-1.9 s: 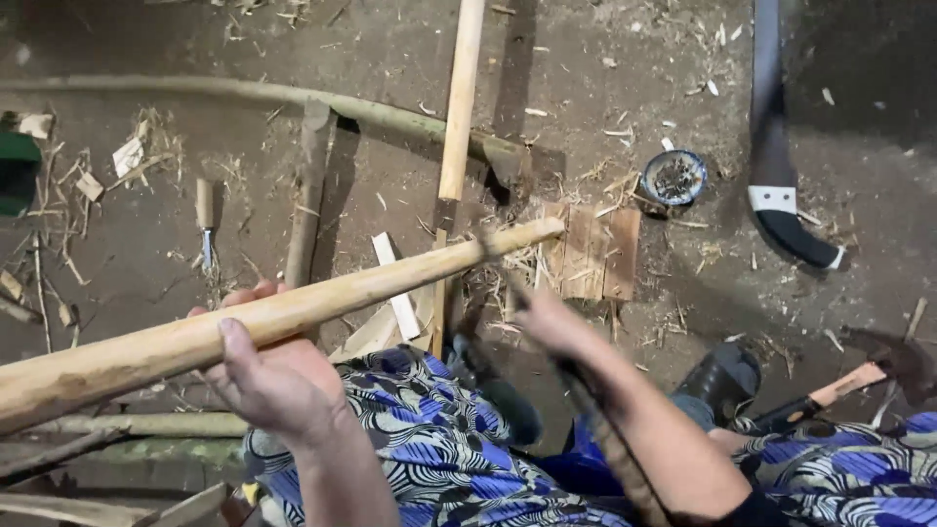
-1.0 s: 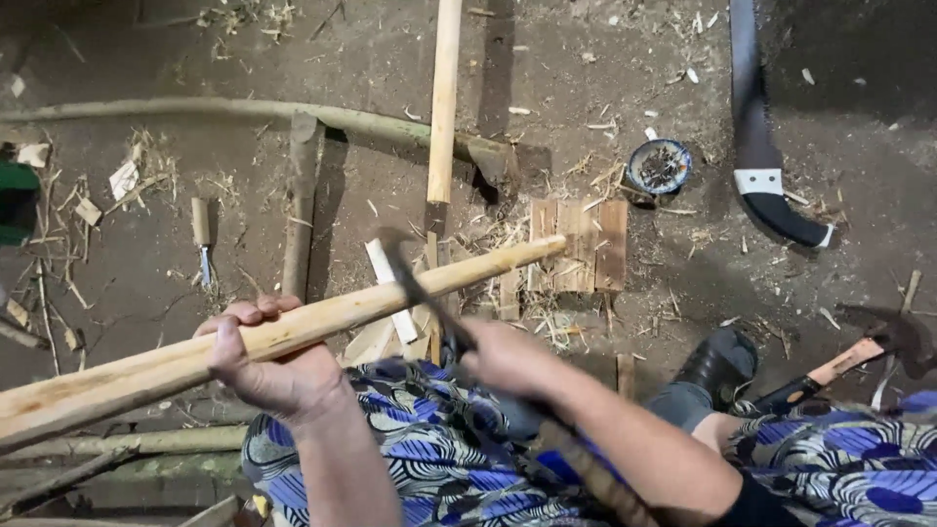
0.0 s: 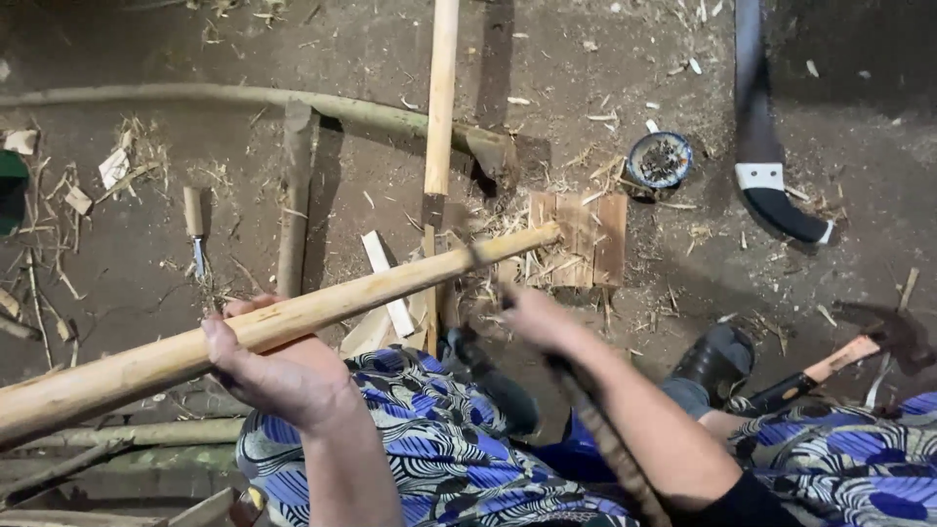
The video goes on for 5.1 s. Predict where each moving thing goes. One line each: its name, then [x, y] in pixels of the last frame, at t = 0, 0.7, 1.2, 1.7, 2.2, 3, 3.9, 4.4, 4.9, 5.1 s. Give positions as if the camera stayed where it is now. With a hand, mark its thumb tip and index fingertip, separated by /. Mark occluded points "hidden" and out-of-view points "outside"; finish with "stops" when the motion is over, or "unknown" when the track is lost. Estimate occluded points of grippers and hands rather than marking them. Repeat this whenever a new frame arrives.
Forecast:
long peeled wooden pole: [278, 325] [279, 329] [277, 331] [265, 342] [264, 339] [252, 367] [258, 348] [252, 362] [262, 342] [259, 343]
hooked billhook knife with long handle: [556, 362] [553, 370] [538, 380] [547, 375] [579, 353] [565, 363] [589, 356] [587, 355] stops
left hand: [205, 318]/[213, 318] [229, 313]/[225, 323] [236, 310]/[222, 322] [306, 295]/[274, 310] [362, 280]/[336, 292] [419, 285]/[395, 283] [353, 323]/[319, 306] [322, 359]/[277, 328] [275, 311]/[255, 315] [270, 304]/[257, 313]
right hand: [502, 328]/[502, 317] [498, 335]/[496, 329] [492, 345]/[491, 337] [496, 344]/[495, 332] [528, 321]/[528, 309] [507, 305]/[504, 261] [530, 285]/[541, 241] [522, 293]/[520, 245] [516, 303]/[522, 252] [524, 302]/[532, 250]

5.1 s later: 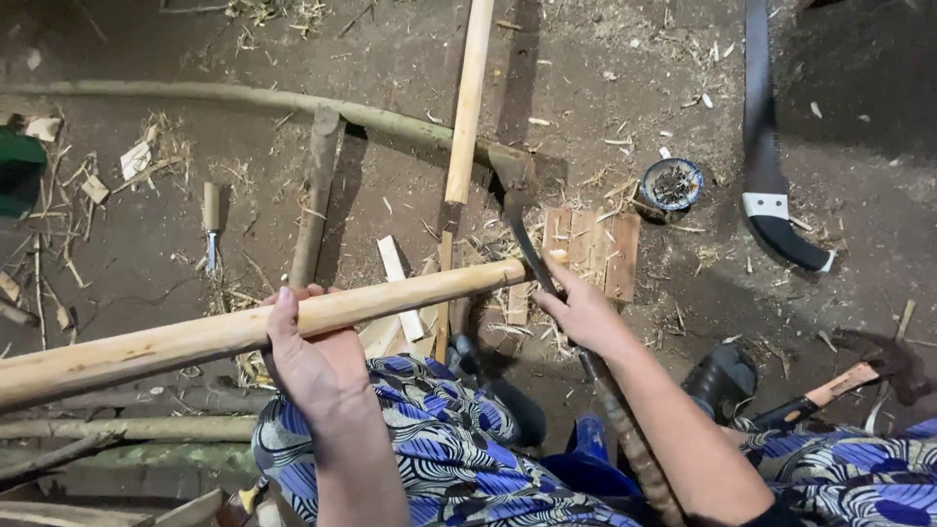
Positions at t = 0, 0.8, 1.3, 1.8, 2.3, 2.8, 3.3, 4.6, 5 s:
long peeled wooden pole: [271, 326] [269, 335] [277, 317] [276, 335] [285, 327] [266, 336] [248, 356] [280, 346] [246, 344]
hooked billhook knife with long handle: [584, 356] [586, 370] [557, 379] [596, 354] [572, 363] [529, 384] [520, 386] [600, 355] [554, 383]
left hand: [285, 288]/[271, 297] [234, 301]/[249, 305] [233, 293]/[244, 297] [225, 315]/[223, 315] [225, 314]/[221, 313] [140, 389]/[205, 323] [113, 480]/[182, 355] [181, 429]/[248, 332] [193, 365]/[227, 325]
right hand: [531, 301]/[540, 251] [523, 315]/[547, 258] [495, 324]/[514, 258] [536, 289]/[578, 250] [517, 295]/[543, 252] [476, 339]/[534, 257] [475, 339]/[520, 261] [552, 293]/[560, 262] [514, 347]/[523, 326]

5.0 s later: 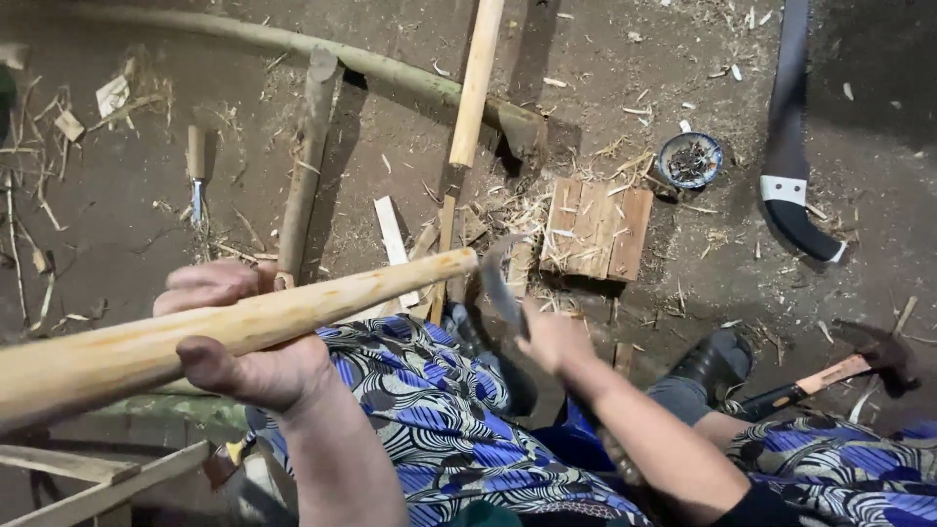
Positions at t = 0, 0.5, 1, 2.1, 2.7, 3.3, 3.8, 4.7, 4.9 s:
long peeled wooden pole: [242, 326] [254, 309] [261, 299] [297, 312] [280, 322] [285, 329] [289, 328] stops
hooked billhook knife with long handle: [556, 366] [614, 352] [629, 348] [519, 379] [588, 348] [531, 381] [532, 388] [571, 368] [551, 373]
left hand: [180, 352]/[218, 303] [152, 311]/[174, 304] [329, 267]/[330, 263] [191, 318]/[225, 306] [199, 317]/[227, 312] [207, 327]/[212, 315] [210, 327]/[212, 317] [174, 396]/[208, 318] [160, 408]/[213, 318]
right hand: [518, 328]/[527, 306] [574, 299]/[575, 293] [584, 294]/[587, 282] [498, 330]/[507, 330] [549, 272]/[542, 308] [498, 332]/[509, 337] [501, 324]/[510, 327] [521, 311]/[519, 317] [510, 327]/[504, 324]

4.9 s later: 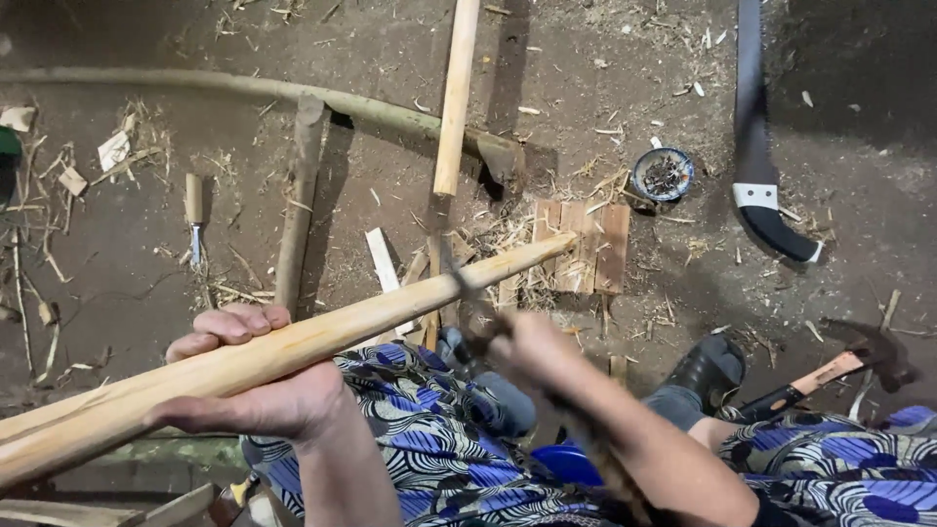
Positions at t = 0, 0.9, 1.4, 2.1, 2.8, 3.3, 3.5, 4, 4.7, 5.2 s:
hooked billhook knife with long handle: [542, 384] [542, 376] [581, 362] [525, 392] [547, 385] [569, 381] [522, 398] [573, 379] [510, 403] [510, 402]
left hand: [160, 425]/[209, 341] [156, 406]/[216, 348] [158, 409]/[214, 348] [163, 455]/[222, 341] [164, 373]/[196, 334] [167, 389]/[196, 340] [170, 383]/[191, 334] [170, 373]/[195, 337] [193, 365]/[222, 338] [196, 369]/[226, 341]
right hand: [500, 341]/[494, 338] [501, 348]/[500, 351] [535, 316]/[526, 322] [488, 345]/[485, 353] [495, 346]/[506, 350] [521, 330]/[521, 346] [493, 358]/[493, 356] [522, 332]/[514, 315] [489, 376]/[482, 370] [489, 376]/[492, 367]

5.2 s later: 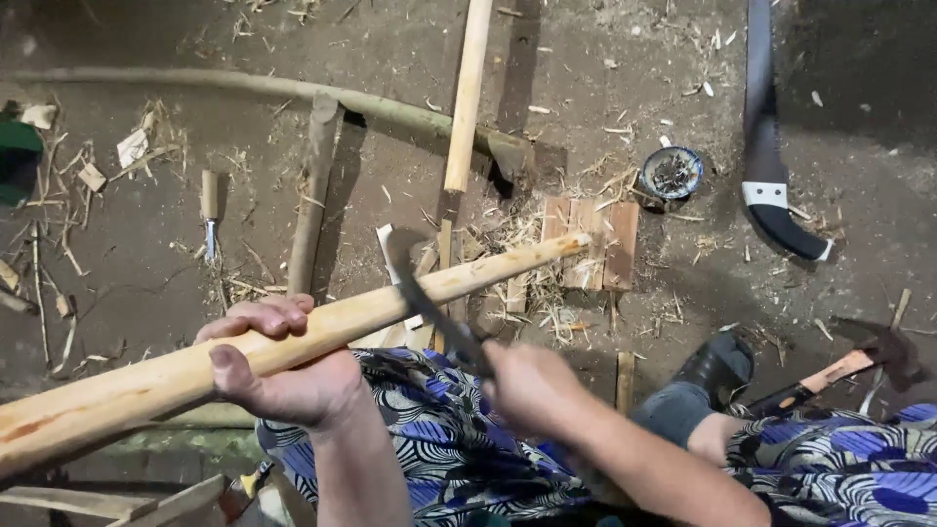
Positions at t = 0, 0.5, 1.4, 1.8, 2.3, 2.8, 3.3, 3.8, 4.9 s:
long peeled wooden pole: [293, 341] [300, 340] [315, 332] [316, 336] [308, 318] [300, 329] [302, 337] [312, 320] [309, 297]
hooked billhook knife with long handle: [515, 403] [577, 380] [595, 367] [579, 375] [558, 380] [535, 386] [548, 391] [528, 390] [584, 363]
left hand: [213, 359]/[242, 332] [201, 354]/[234, 334] [201, 381]/[240, 334] [182, 408]/[233, 331] [187, 333]/[225, 317] [197, 332]/[234, 320] [200, 339]/[236, 324] [209, 328]/[235, 317] [348, 290]/[360, 282]
right hand: [495, 376]/[497, 367] [534, 328]/[531, 335] [543, 323]/[540, 315] [531, 325]/[524, 314] [519, 326]/[517, 337] [487, 354]/[497, 358] [508, 349]/[516, 346] [503, 348]/[502, 352] [535, 319]/[539, 322]

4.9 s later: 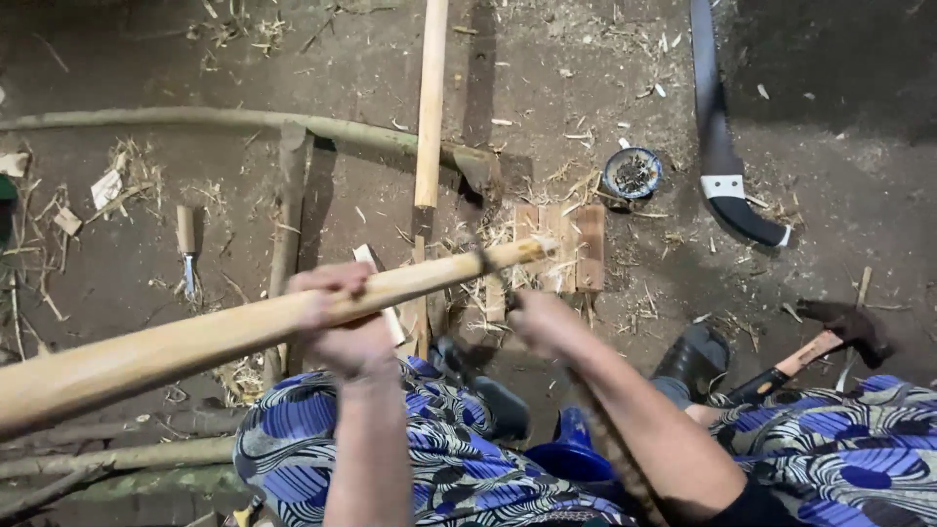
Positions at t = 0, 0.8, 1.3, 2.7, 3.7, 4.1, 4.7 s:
long peeled wooden pole: [278, 319] [257, 363] [260, 341] [266, 342] [233, 370] [233, 384] [265, 370]
hooked billhook knife with long handle: [564, 363] [560, 378] [551, 377] [558, 373] [500, 398] [497, 407] [497, 396]
left hand: [317, 309]/[330, 300] [155, 383]/[184, 370] [179, 343]/[228, 326] [145, 374]/[207, 336] [127, 383]/[168, 372] [155, 383]/[188, 374] [200, 364]/[231, 358]
right hand: [512, 323]/[518, 326] [518, 331]/[515, 337] [505, 341]/[511, 340] [492, 318]/[505, 266] [442, 349]/[475, 281] [437, 356]/[473, 284] [444, 365]/[449, 297]

